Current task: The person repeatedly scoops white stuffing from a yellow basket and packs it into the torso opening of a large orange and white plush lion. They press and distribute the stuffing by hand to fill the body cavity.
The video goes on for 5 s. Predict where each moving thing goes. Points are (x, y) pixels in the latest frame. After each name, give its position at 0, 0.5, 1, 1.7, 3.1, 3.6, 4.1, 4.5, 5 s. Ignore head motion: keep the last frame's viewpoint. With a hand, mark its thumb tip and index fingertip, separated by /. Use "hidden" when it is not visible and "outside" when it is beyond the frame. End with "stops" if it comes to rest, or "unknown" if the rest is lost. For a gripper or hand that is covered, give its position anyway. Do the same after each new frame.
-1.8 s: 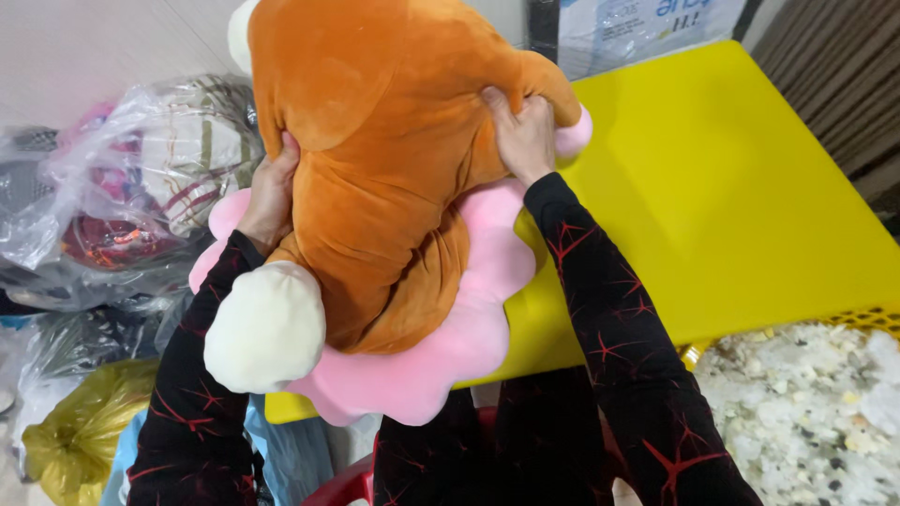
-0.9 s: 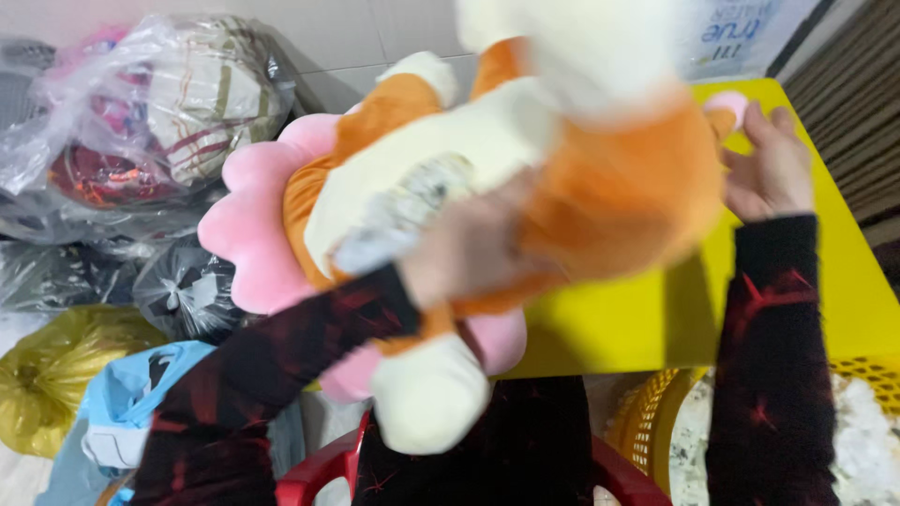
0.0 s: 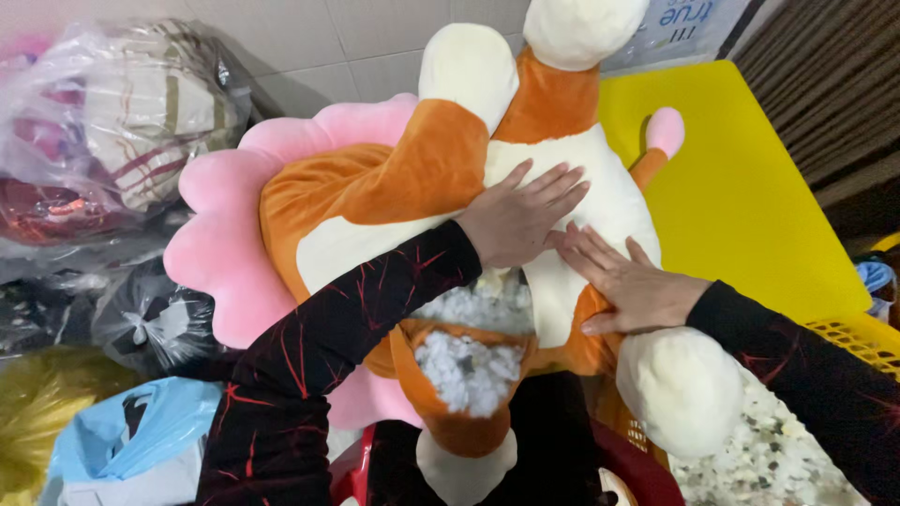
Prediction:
orange and white plush lion: (450, 232) (447, 222) (484, 207) (465, 223) (430, 236) (438, 209) (450, 215) (464, 215) (474, 226)
left hand: (570, 245)/(582, 186) (531, 230)/(542, 184) (592, 245)/(595, 169) (566, 251)/(586, 165) (363, 222)/(365, 204) (358, 221)/(342, 190) (445, 280)/(479, 251) (462, 280)/(502, 252) (543, 268)/(564, 215)
right hand: (586, 338)/(559, 249) (569, 306)/(540, 232) (617, 223)/(616, 175) (652, 208)/(635, 188) (500, 241)/(496, 185) (516, 229)/(512, 180) (554, 312)/(514, 264) (587, 336)/(560, 280) (684, 305)/(842, 287)

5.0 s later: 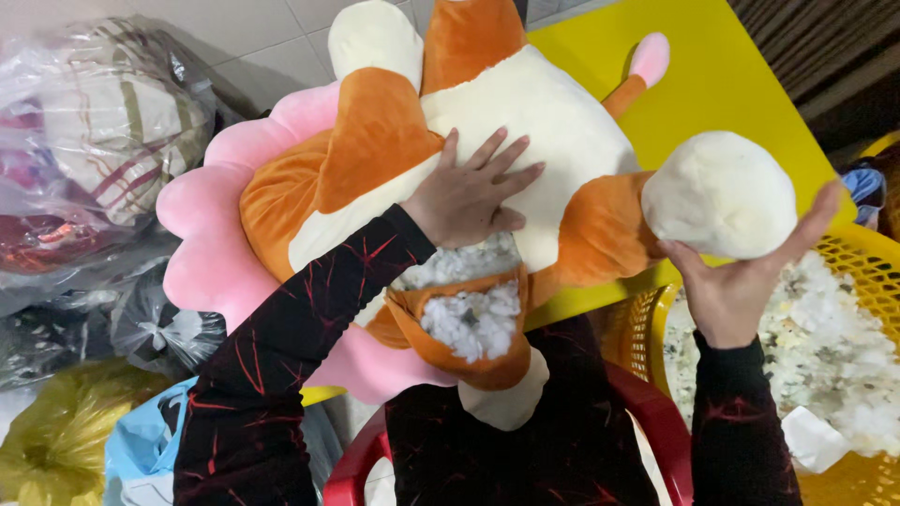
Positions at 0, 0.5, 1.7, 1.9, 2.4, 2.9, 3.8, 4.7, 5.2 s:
orange and white plush lion: (436, 190) (476, 173) (442, 167) (444, 166) (484, 149) (484, 156) (431, 154) (419, 160) (434, 170)
left hand: (520, 224)/(536, 166) (554, 192)/(548, 130) (563, 169)/(557, 153) (554, 159)/(546, 160) (620, 223)/(627, 104) (703, 154)/(718, 51) outside outside (458, 223)/(475, 175)
right hand: (664, 241)/(819, 200) (748, 84)/(769, 59) (592, 169)/(596, 165) (590, 176)/(598, 162) (662, 176)/(752, 90) (646, 159)/(678, 122) (603, 55)/outside unknown

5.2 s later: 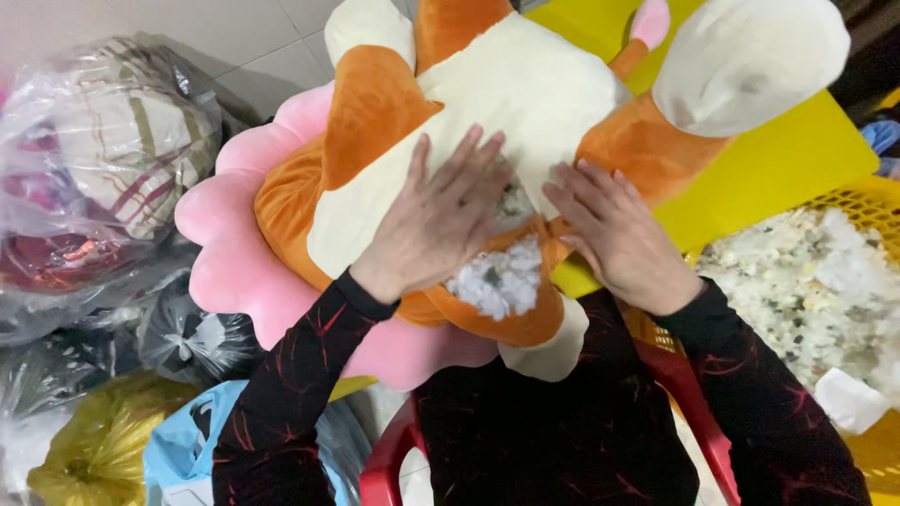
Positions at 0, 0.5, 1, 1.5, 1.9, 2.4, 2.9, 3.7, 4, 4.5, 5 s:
orange and white plush lion: (450, 169) (433, 172) (433, 172) (433, 172) (433, 172) (433, 172) (433, 172) (433, 172) (427, 163) (434, 157) (417, 155)
handful of white stuffing: hidden hidden hidden (887, 329) (896, 320) outside outside (456, 213) (464, 211) (425, 214) (364, 244)
left hand: (484, 223)/(498, 172) (659, 375)/(680, 321) (774, 381)/(789, 349) (782, 382)/(802, 357) (804, 380)/(819, 350) (893, 384)/(878, 312) (830, 406)/(835, 330) (407, 281)/(397, 246) (452, 245)/(455, 220) (402, 258)/(400, 262) (352, 244)/(327, 247)
right hand: (567, 240)/(552, 186) (790, 325)/(798, 284) (789, 334)/(817, 311) (890, 360)/(897, 334) outside outside outside (499, 227)/(450, 170) (508, 218)/(465, 157) (462, 247)/(440, 228) (406, 296)/(395, 257)

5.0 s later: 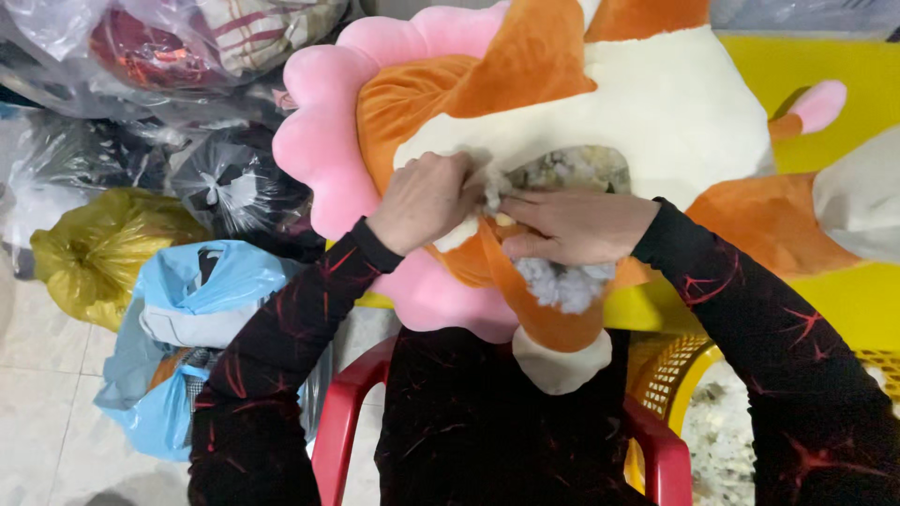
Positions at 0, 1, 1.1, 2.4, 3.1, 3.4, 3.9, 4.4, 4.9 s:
orange and white plush lion: (548, 141) (581, 145) (578, 145) (581, 189) (527, 185) (491, 174) (618, 147) (661, 128) (577, 117)
left hand: (485, 184)/(458, 175) (454, 140)/(455, 134) (416, 118)/(409, 105) (486, 97)/(487, 83) (407, 20)/(405, 17) (383, 48)/(388, 37) (298, 116)/(292, 98) (479, 101)/(489, 98) (309, 78)/(240, 69)
right hand: (508, 255)/(504, 217) (547, 242)/(537, 203) (556, 230)/(539, 191) (727, 201)/(761, 153) (715, 187)/(734, 138) (612, 84)/(619, 65) (811, 59)/(780, 30) (821, 56)/(787, 24) (808, 39)/(812, 9)

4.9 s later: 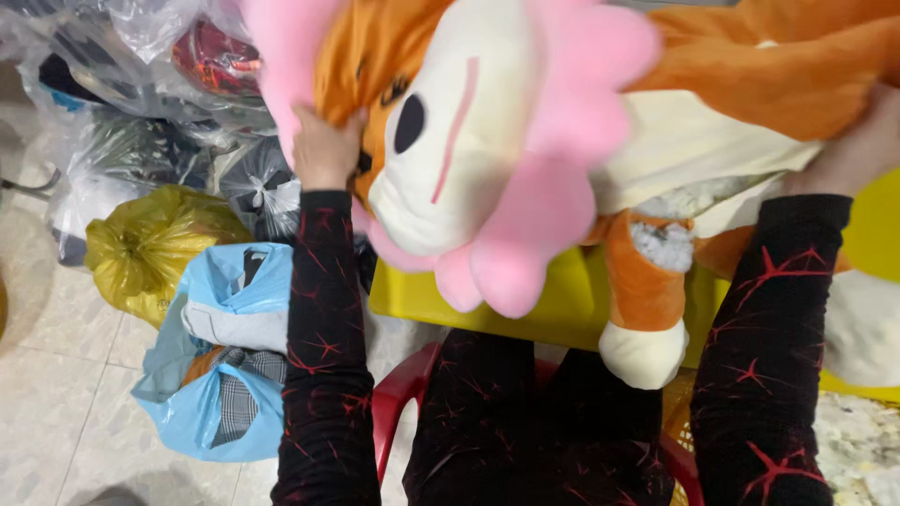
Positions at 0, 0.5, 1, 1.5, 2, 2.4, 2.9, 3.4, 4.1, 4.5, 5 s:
orange and white plush lion: (619, 148) (599, 150) (612, 146) (601, 168) (610, 165) (656, 180) (644, 191) (643, 185) (612, 161) (617, 165) (623, 171)
left hand: (364, 100)/(301, 89) (511, 177)/(496, 149) (557, 143)/(565, 96) (435, 146)/(420, 86) (509, 158)/(502, 103) (575, 237)/(618, 210) (642, 366)/(588, 272) (561, 200)/(567, 159) (431, 112)/(411, 64) (530, 137)/(535, 126) (579, 134)/(625, 99)
right hand: (872, 86)/(876, 55) (782, 85)/(827, 55) (781, 89)/(812, 67) (740, 102)/(845, 81) (670, 161)/(714, 107) (668, 289)/(665, 229) (689, 280)/(692, 221) (690, 280)/(672, 223) (679, 201)/(714, 151) (706, 145)/(746, 86) (672, 147)/(729, 86)

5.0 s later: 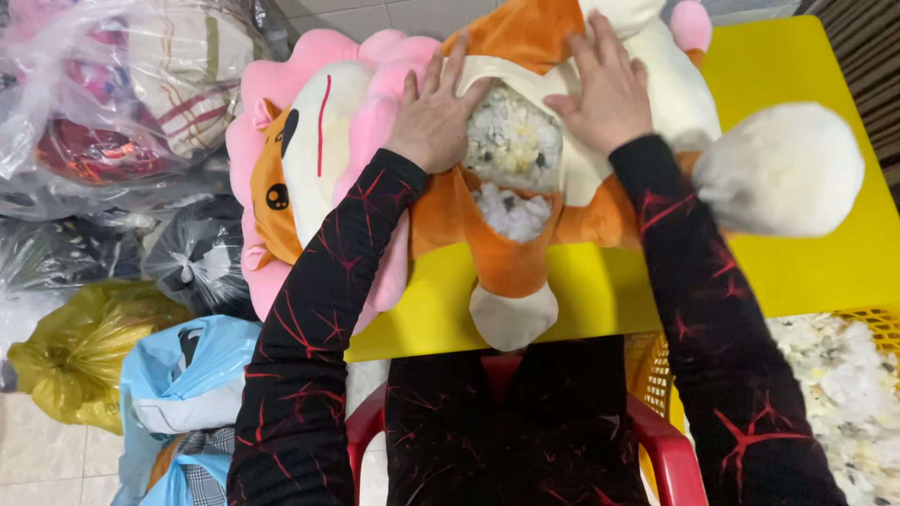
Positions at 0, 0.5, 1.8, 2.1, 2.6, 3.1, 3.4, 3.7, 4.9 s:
orange and white plush lion: (499, 148) (503, 154) (522, 194) (524, 182) (553, 173) (535, 166) (534, 183) (506, 207) (506, 207)
left hand: (453, 122)/(484, 77) (470, 138)/(498, 104) (614, 161)/(629, 131) (574, 110)/(589, 53) (725, 149)/(717, 104) (689, 196)/(682, 93) (656, 179)/(670, 113) (677, 184)/(684, 140) (792, 481)/(783, 419)
right hand: (543, 111)/(574, 40) (580, 79)/(589, 58) (671, 253)/(654, 206) (674, 258)/(661, 199) outside (768, 154)/(795, 111) (800, 181)/(837, 142) (890, 399)/outside (770, 443)/(790, 429)

